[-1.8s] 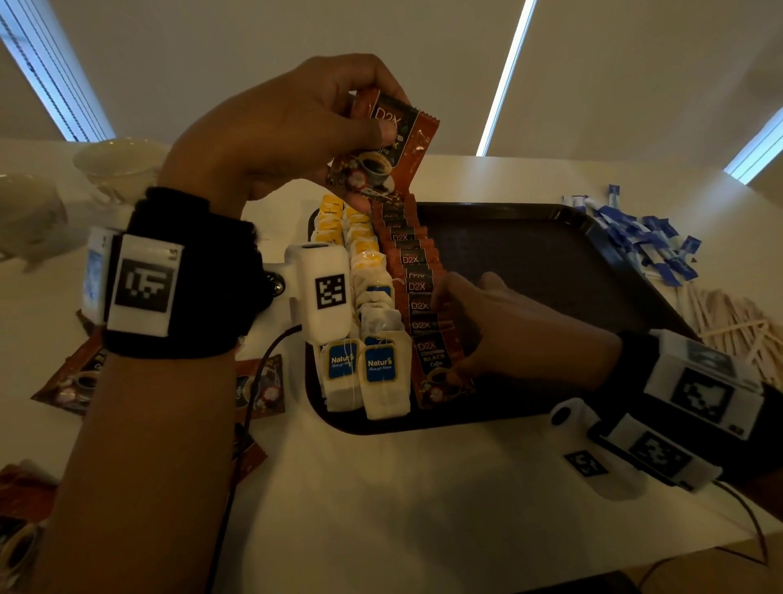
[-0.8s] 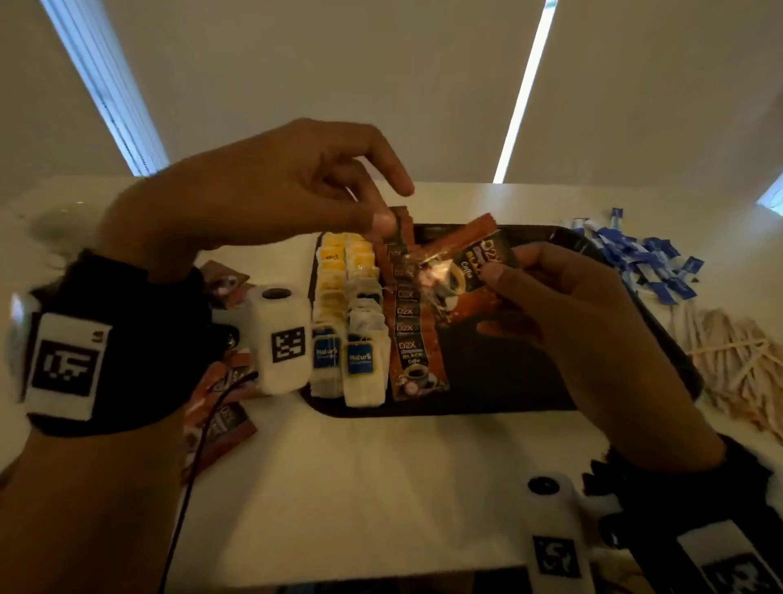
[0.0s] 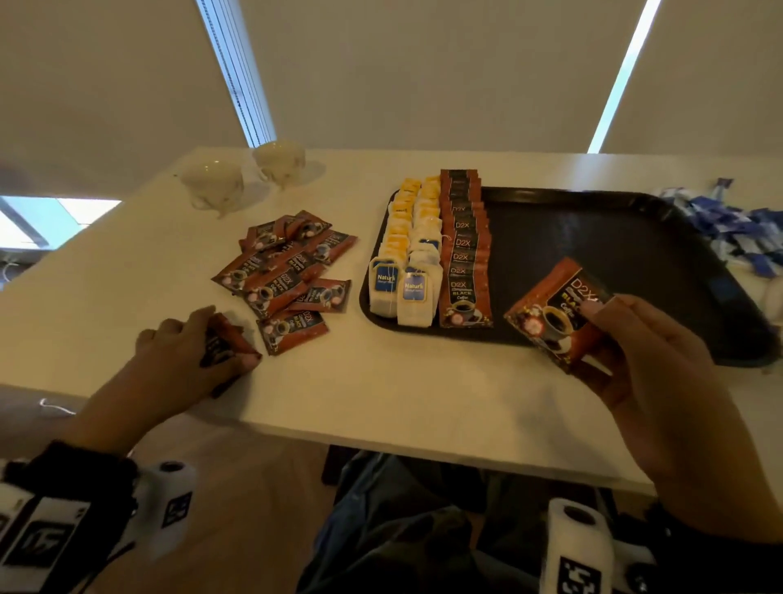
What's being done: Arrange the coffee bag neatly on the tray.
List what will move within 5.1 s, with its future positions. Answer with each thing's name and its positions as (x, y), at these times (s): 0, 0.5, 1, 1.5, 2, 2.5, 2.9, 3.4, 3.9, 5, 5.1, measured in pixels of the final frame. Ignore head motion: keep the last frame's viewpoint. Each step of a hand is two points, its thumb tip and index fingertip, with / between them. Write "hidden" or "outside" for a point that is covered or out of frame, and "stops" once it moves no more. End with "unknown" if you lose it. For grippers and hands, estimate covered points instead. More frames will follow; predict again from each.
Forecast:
red and black coffee sachet: (560, 311) (598, 398) (588, 456) (574, 537) outside hidden outside outside outside (509, 137) (502, 144)
bunch of red coffee sachets: (228, 350) (211, 295) (267, 278) (287, 265) (462, 381) (497, 258) (502, 39) (475, 58) (509, 61) outside outside
left hand: (255, 359)/(210, 313) (250, 327)/(231, 298) (301, 300)/(264, 270) (289, 296)/(273, 273) (475, 416)/(470, 338) (541, 302)/(531, 192) (547, 64)/(544, 21) (506, 77)/(497, 67) (533, 81)/(516, 100) unknown
right hand: (587, 302)/(579, 298) (606, 348)/(595, 347) (610, 378)/(601, 377) (592, 403)/(585, 404) (562, 400)/(556, 389) (589, 225)/(591, 206) (580, 12)/(577, 5) (583, 37)/(576, 30) (555, 57)/(548, 53) (537, 165)/(540, 160) (530, 168)/(533, 166)

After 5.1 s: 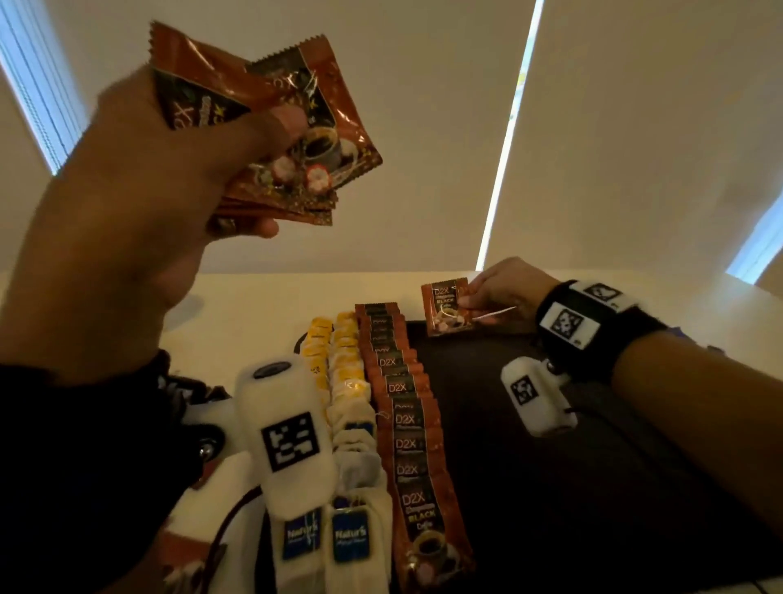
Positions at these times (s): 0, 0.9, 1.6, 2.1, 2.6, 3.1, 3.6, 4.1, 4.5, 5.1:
red and black coffee sachet: (448, 306) (430, 332) (433, 316) stops
bunch of red coffee sachets: (262, 132) (370, 212) (378, 241) (378, 254) (370, 244) (367, 241) (370, 245) (375, 253) (392, 268) (379, 271)
red and black coffee sachet: (321, 116) (440, 254) (439, 252) (453, 253) (465, 322) (435, 341) (431, 339) (440, 334) stops
red and black coffee sachet: hidden hidden hidden hidden hidden hidden hidden (373, 235) (397, 256) (416, 259)
left hand: (310, 107)/(293, 93) (403, 199)/(381, 173) (406, 231)/(393, 210) (422, 253)/(406, 231) (407, 233)/(397, 211) (405, 232)/(395, 207) (406, 235)/(398, 215) (418, 257)/(407, 231) (436, 293)/(424, 256) (429, 273)/(423, 244)
right hand: (461, 308)/(461, 302) (440, 324)/(445, 323) (433, 264)/(445, 276) (449, 243)/(447, 241) (477, 307)/(475, 311) (450, 332)/(454, 333) (446, 328)/(447, 329) (414, 216)/(415, 240) (400, 250)/(404, 231) (424, 246)/(423, 243)

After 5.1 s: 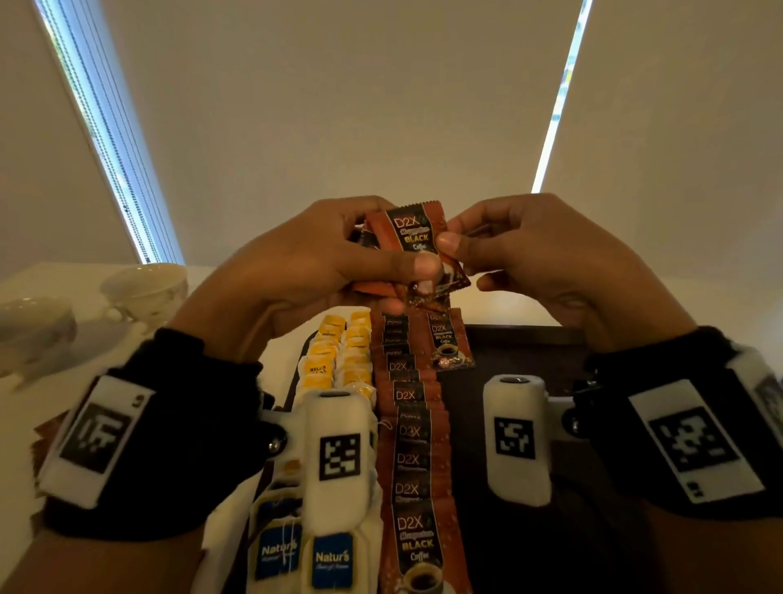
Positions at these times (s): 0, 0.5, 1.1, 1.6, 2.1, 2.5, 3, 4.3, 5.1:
bunch of red coffee sachets: (382, 263) (367, 231) (372, 235) (377, 242) (379, 247) (383, 259) (375, 249) (362, 234) (376, 257)
red and black coffee sachet: (418, 250) (483, 271) (454, 354) (453, 355) (452, 353) (447, 339) stops
red and black coffee sachet: hidden hidden hidden hidden hidden hidden (413, 230) (457, 367) (455, 357)
red and black coffee sachet: hidden hidden hidden hidden hidden hidden hidden (346, 235) (377, 254)
left hand: (435, 267)/(435, 236) (402, 219)/(399, 185) (410, 231)/(409, 193) (414, 240)/(413, 202) (419, 244)/(415, 211) (426, 263)/(422, 226) (404, 241)/(415, 216) (383, 213)/(390, 190) (414, 244)/(411, 225)
right hand: (437, 239)/(437, 236) (506, 272)/(506, 268) (473, 355)/(476, 355) (457, 356)/(469, 351) (442, 328)/(454, 325) (406, 240)/(415, 220) (449, 235)/(447, 225) (472, 367)/(477, 366) (402, 252)/(412, 240)

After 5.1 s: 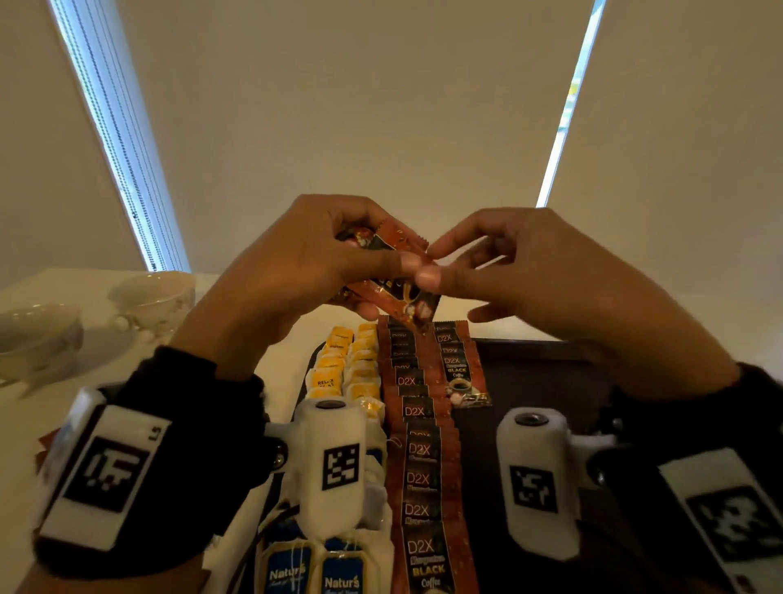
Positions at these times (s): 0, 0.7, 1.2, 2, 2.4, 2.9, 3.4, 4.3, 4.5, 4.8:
bunch of red coffee sachets: (389, 274) (380, 269) (380, 253) (408, 265) (408, 271) (424, 271) hidden hidden hidden hidden
red and black coffee sachet: (398, 277) (461, 305) (496, 364) (473, 395) (463, 386) stops
red and black coffee sachet: hidden hidden (383, 258) (414, 273) (413, 278) (437, 297) (457, 279) (478, 400) (472, 404) (470, 405)
red and black coffee sachet: hidden hidden hidden hidden hidden (425, 252) (401, 274) (390, 235) (389, 234) (401, 233)
left hand: (429, 262)/(425, 242) (425, 277)/(430, 250) (387, 247)/(412, 220) (419, 260)/(444, 236) (413, 255)/(445, 242) (434, 294)/(440, 224) (448, 264)/(444, 271) (409, 223)/(416, 209) (410, 222)/(417, 209) (405, 247)/(419, 223)
right hand: (416, 270)/(425, 257) (460, 279)/(460, 285) (515, 349)/(520, 352) (487, 385)/(493, 386) (474, 331)/(492, 333) (447, 277)/(450, 244) (483, 269)/(467, 255) (499, 396)/(497, 383) (493, 398)/(493, 384) (489, 406)/(491, 394)

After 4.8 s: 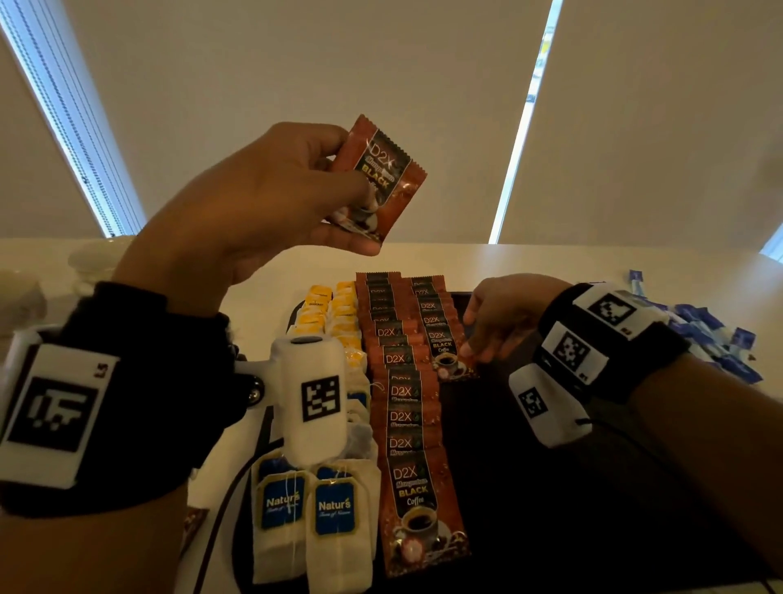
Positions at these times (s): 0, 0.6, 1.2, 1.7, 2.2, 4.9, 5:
red and black coffee sachet: (376, 180) (417, 215) (484, 334) (455, 370) (451, 367) stops
left hand: (380, 193)/(393, 170) (413, 223)/(417, 203) (415, 194)/(410, 180) (406, 203)/(402, 180) (407, 204)/(402, 185) unknown
right hand: (464, 353)/(466, 343) (440, 213)/(438, 194) (509, 338)/(505, 332) (476, 372)/(478, 365) (466, 370)/(473, 359) unknown

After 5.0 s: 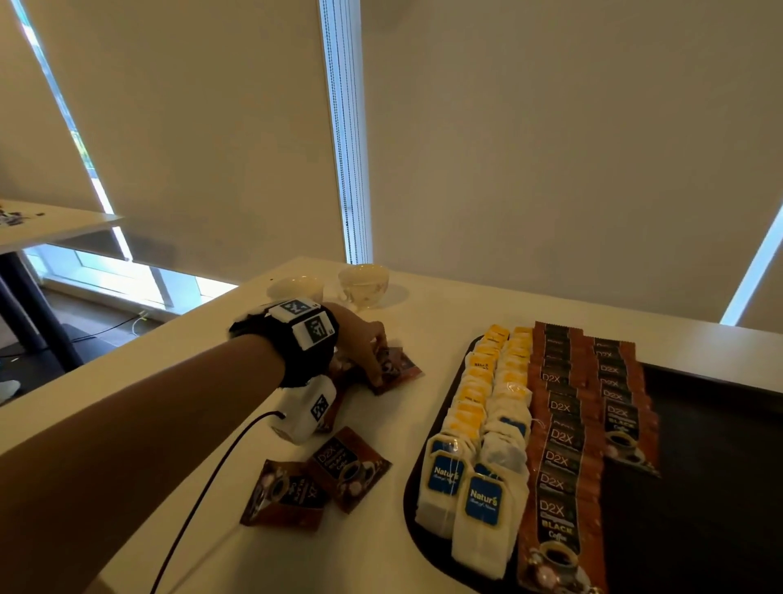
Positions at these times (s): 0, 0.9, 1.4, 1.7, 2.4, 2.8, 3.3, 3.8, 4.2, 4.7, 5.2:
bunch of red coffee sachets: hidden (678, 283) (627, 284) (594, 272) (505, 195) (530, 194) (535, 207) (568, 267) (577, 279) (579, 287) (563, 275)
red and black coffee sachet: hidden hidden (736, 266) (695, 259) (700, 397) (643, 459) (630, 440) (622, 433) stops
red and black coffee sachet: hidden hidden hidden hidden (560, 198) (594, 199) (597, 219) (621, 282) (627, 302) (640, 312) (648, 315)

